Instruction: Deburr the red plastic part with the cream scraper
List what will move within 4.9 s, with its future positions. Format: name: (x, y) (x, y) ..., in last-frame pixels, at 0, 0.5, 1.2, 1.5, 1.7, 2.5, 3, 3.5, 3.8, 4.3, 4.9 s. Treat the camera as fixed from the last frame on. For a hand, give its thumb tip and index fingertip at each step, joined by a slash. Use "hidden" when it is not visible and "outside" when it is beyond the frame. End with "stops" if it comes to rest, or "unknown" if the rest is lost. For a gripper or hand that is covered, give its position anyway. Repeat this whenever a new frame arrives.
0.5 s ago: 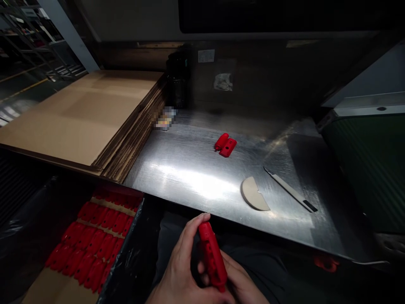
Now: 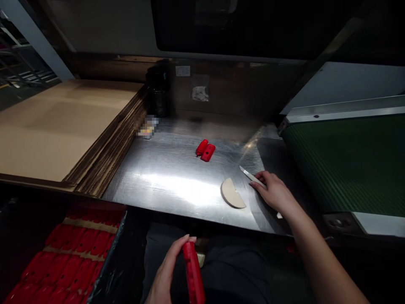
red plastic part: (194, 274) (199, 288) outside outside outside outside outside outside outside (180, 240) (185, 190)
slim metal utility knife: (259, 184) (267, 191) (227, 275) hidden hidden hidden hidden hidden hidden hidden (280, 199)
left hand: outside/(185, 238) outside/(191, 247) outside/(198, 264) outside/(200, 274) outside/(202, 273) outside/(204, 288) outside/(205, 298) outside/(206, 293) outside/(203, 282) (177, 276)/(170, 212) (186, 193)/(175, 178)
right hand: (255, 180)/(258, 180) (267, 190)/(269, 181) (224, 275)/(223, 293) (209, 289)/outside (210, 292)/outside outside outside (212, 288)/outside (211, 291)/(212, 291) (268, 195)/(264, 189) (231, 198)/(237, 191)

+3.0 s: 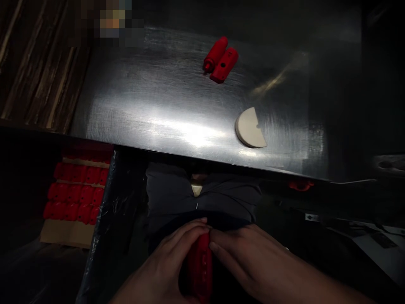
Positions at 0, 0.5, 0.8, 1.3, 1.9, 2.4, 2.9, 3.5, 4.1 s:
red plastic part: (200, 265) (201, 260) (201, 252) (173, 186) (182, 120) (184, 121) (183, 123) (183, 123) (180, 125)
cream half-round scraper: (250, 129) (250, 129) (250, 129) (250, 129) (251, 124) (218, 124) (215, 126) (214, 124) (235, 119)
left hand: outside/(204, 228) outside/(206, 225) (210, 293)/(203, 216) (166, 239)/(159, 150) (183, 121)/(167, 104) (200, 134)/(168, 107) (199, 133)/(166, 110) (195, 131)/(165, 110) (180, 127)/(168, 109)
right hand: (213, 246)/(211, 262) (214, 223)/(225, 242) (211, 221)/(212, 220) (314, 126)/(302, 120) (248, 133)/(257, 125) (215, 138)/(212, 139) (212, 139)/(210, 137) (213, 140)/(209, 136) (235, 123)/(234, 128)

